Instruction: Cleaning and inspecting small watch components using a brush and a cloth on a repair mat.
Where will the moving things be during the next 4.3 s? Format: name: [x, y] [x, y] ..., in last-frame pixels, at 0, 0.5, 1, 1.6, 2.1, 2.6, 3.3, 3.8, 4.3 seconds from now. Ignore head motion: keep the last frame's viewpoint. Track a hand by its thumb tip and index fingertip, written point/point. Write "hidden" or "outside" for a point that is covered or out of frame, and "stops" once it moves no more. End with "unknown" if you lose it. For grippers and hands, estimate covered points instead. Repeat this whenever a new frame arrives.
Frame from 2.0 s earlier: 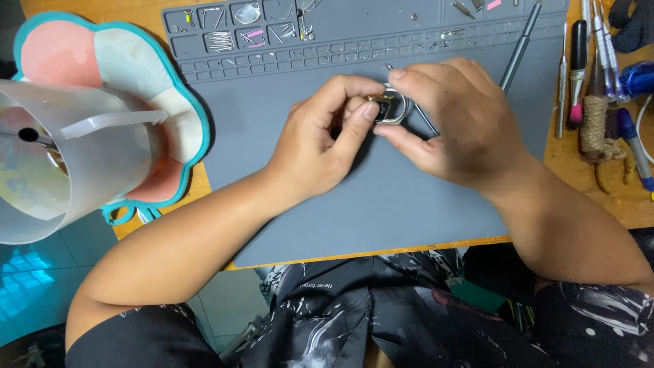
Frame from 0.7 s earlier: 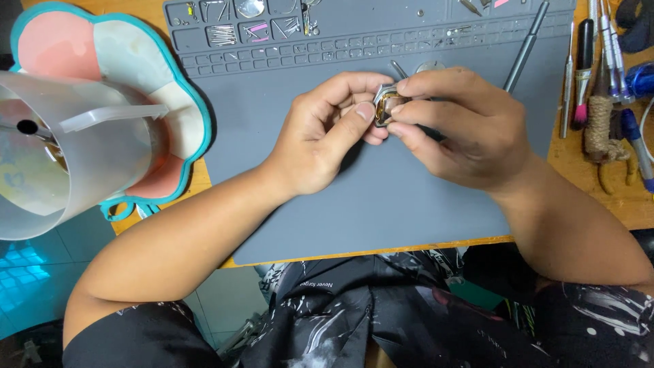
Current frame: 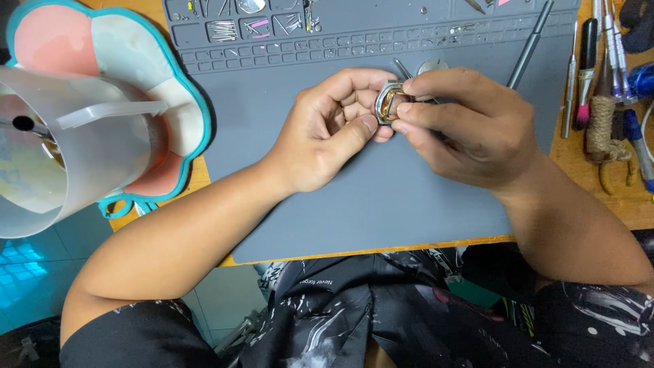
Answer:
left hand: [377, 117]/[393, 84] [386, 119]/[394, 86] [391, 117]/[395, 85] [389, 109]/[394, 85] [380, 103]/[396, 81] [392, 114]/[400, 99] stops
right hand: [406, 109]/[406, 116] [400, 114]/[399, 114] [407, 116]/[416, 71] [397, 109]/[398, 91] [399, 109]/[402, 85] [398, 113]/[398, 91] [392, 115]/[397, 97] stops

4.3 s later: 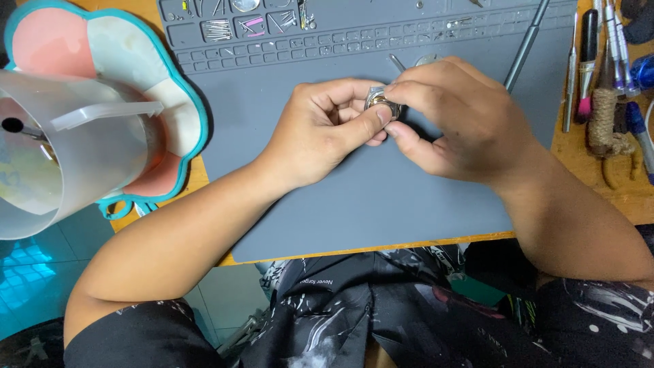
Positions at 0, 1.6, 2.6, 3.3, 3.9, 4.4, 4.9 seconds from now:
stack of silver and gold watch cases: [381, 102] [386, 105] [386, 104] [390, 111] [390, 118] [392, 116] [386, 102]
yellow rubber band: hidden hidden hidden [403, 98] [407, 116] [406, 115] [399, 102]
left hand: [388, 113]/[399, 98] [389, 116]/[399, 100] [388, 116]/[399, 98] [395, 126]/[404, 107] [393, 132]/[400, 110] [393, 131]/[409, 95] [379, 111]/[388, 78]
right hand: [390, 115]/[391, 93] outside unknown

